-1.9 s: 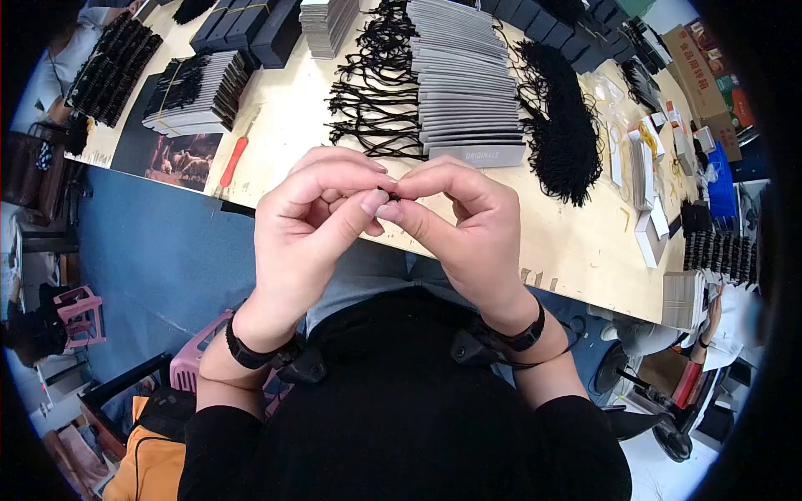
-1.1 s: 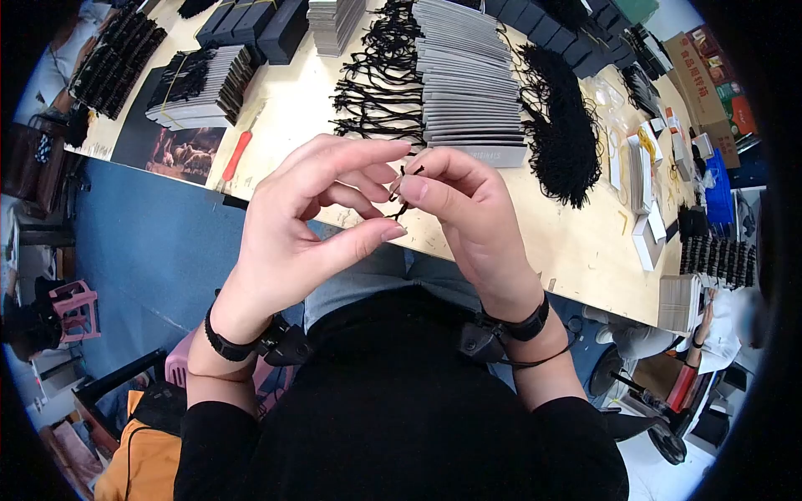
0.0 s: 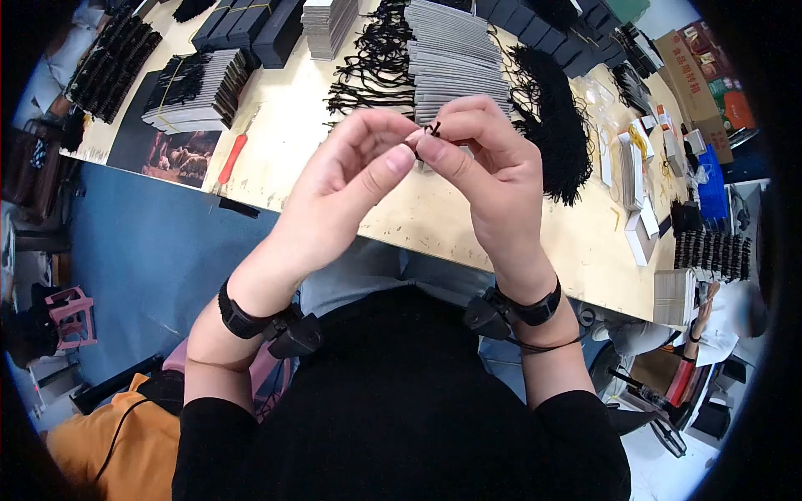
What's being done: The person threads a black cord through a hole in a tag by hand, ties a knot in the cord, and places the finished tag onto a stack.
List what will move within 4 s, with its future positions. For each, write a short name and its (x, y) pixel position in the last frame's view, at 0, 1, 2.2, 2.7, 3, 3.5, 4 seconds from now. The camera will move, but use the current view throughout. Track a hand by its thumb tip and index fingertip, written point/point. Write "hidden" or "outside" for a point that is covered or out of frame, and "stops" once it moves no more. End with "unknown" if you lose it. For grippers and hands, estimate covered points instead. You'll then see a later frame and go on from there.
black cord with small pin: (426, 133) (413, 195) (402, 189) (394, 200) (391, 196) (392, 182) (385, 182)
left hand: (398, 147)/(415, 125) (387, 189)/(394, 169) (377, 202)/(379, 193) (386, 181)/(393, 165) (387, 176)/(393, 166) (374, 192)/(382, 159) (356, 168)/(362, 159)
right hand: (425, 151)/(427, 138) (474, 158)/(455, 157) (468, 149)/(454, 149) (399, 200)/(397, 203) (403, 195)/(391, 201) (413, 163)/(394, 184) (403, 161)/(384, 174)

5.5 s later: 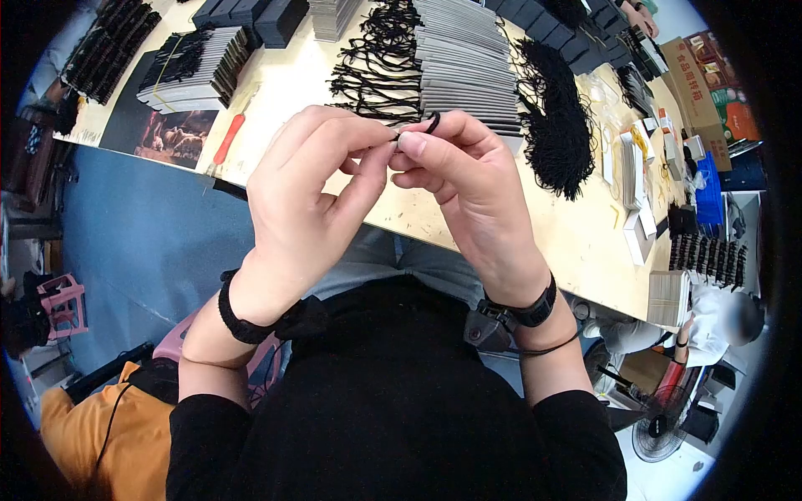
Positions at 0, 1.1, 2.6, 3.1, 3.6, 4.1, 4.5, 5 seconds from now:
black cord with small pin: (420, 128) (416, 143) (413, 142) (424, 144) (415, 155) (418, 161) (413, 164) (410, 158)
left hand: (374, 150)/(382, 136) (383, 165)/(385, 159) (392, 170)/(384, 146) (378, 170)/(371, 159) (366, 164)/(372, 137) (380, 178)/(381, 158) (381, 182)/(388, 153) (376, 170)/(377, 150)
right hand: (419, 136)/(420, 135) (425, 155)/(431, 136) (411, 160)/(408, 135) (415, 162)/(427, 147) (423, 158)/(419, 139) (437, 163)/(421, 151) (423, 174)/(414, 154) (406, 181)/(423, 158)

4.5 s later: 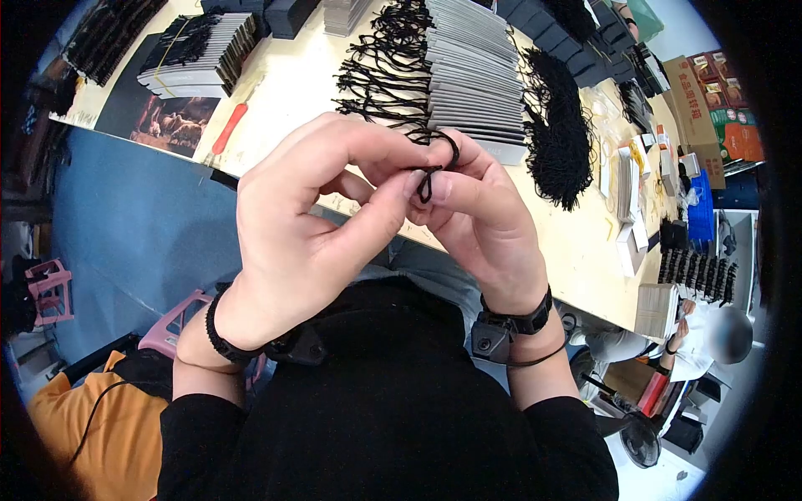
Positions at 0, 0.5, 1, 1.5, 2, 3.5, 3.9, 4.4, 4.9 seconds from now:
black cord with small pin: (432, 169) (430, 163) (433, 167) (424, 168) (425, 154) (434, 174) (434, 175) (447, 175) (442, 179)
left hand: (399, 185)/(409, 156) (394, 172)/(396, 152) (402, 179)/(414, 140) (388, 170)/(393, 146) (390, 153)/(398, 146) (418, 177)/(419, 164) (419, 174)/(419, 161) (426, 175)/(424, 154) (424, 178)/(426, 166)
right hand: (442, 179)/(432, 158) (425, 185)/(443, 163) (446, 182)/(441, 159) (450, 173)/(439, 158) (476, 153)/(459, 159) (449, 189)/(459, 179) (448, 190)/(459, 181) (454, 186)/(457, 176) (452, 191)/(453, 177)

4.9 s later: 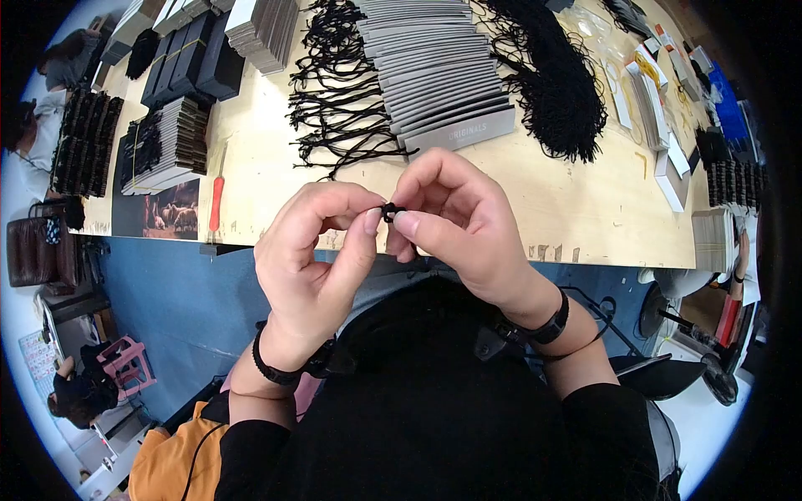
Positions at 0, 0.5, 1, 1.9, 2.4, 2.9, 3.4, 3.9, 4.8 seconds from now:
black cord with small pin: (390, 212) (394, 216) (393, 220) (408, 188) (392, 203) (395, 206) (396, 220) (395, 229) (291, 282)
left hand: (372, 216)/(369, 204) (374, 215)/(375, 205) (369, 223)/(378, 209) (391, 228)/(370, 177) (372, 205)/(371, 190) (387, 225)/(377, 189) (367, 223)/(372, 211) (368, 244)/(369, 238) (266, 296)/(260, 297)
right hand: (400, 226)/(401, 204) (405, 218)/(408, 209) (402, 224)/(404, 211) (430, 183)/(410, 182) (418, 198)/(402, 187) (413, 207)/(406, 198) (424, 218)/(423, 215) (426, 230)/(425, 219) (329, 276)/(337, 269)

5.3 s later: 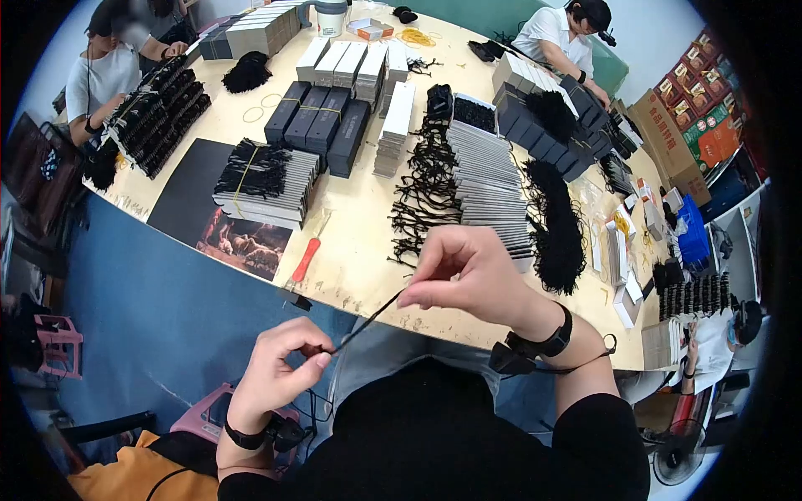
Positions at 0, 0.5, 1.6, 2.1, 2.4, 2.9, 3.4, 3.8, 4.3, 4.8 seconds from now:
black cord with small pin: (367, 322) (354, 304) (259, 346) (274, 321) (282, 308) (280, 309) (280, 313) (277, 333) (279, 331) (272, 346)
gray and black paper tag: hidden hidden (297, 342) (290, 320) (291, 318) (294, 308) (287, 327) (290, 315) (282, 353) (279, 346)
left hand: (328, 362)/(326, 352) (341, 318)/(352, 326) (258, 352)/(269, 349) (268, 325)/(282, 330) (277, 312)/(287, 319) (279, 318)/(276, 301) (279, 323)/(278, 310) (274, 352)/(272, 325) (271, 355)/(272, 332) (260, 362)/(258, 344)
right hand: (406, 298)/(420, 287) (377, 264)/(392, 258) (292, 350)/(296, 351) (289, 320)/(300, 329) (287, 319)/(304, 329) (304, 354)/(308, 309) (295, 349)/(297, 326) (300, 327)/(304, 321) (283, 329)/(278, 327) (287, 318)/(285, 321)

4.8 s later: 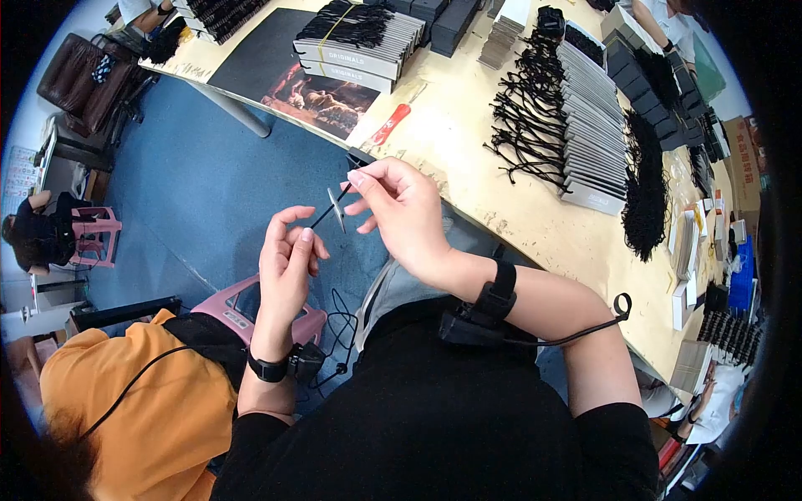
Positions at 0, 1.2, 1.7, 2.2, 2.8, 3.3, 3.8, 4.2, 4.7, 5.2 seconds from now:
black cord with small pin: (328, 210) (636, 187) (636, 203) (658, 206) (673, 198) (667, 196) (635, 201) (631, 201) (668, 227) (685, 238)
gray and black paper tag: (337, 212) (624, 225) (638, 230) (652, 234) (640, 225) (619, 204) (585, 221) (578, 226) (609, 245) (636, 247)
left hand: (308, 230)/(311, 209) (607, 182)/(613, 177) (624, 199)/(637, 185) (635, 203)/(635, 194) (637, 244)/(657, 188) (604, 225)/(637, 175) (623, 187)/(619, 210) (617, 203)/(602, 215) (614, 274)/(608, 234) (648, 262)/(649, 259)
right hand: (357, 176)/(353, 182) (660, 205)/(652, 188) (631, 223)/(629, 181) (683, 223)/(687, 193) (704, 215)/(698, 194) (700, 193)/(698, 181) (615, 213)/(623, 185) (617, 212)/(613, 191) (701, 175)/(682, 158) (723, 203)/(720, 186)

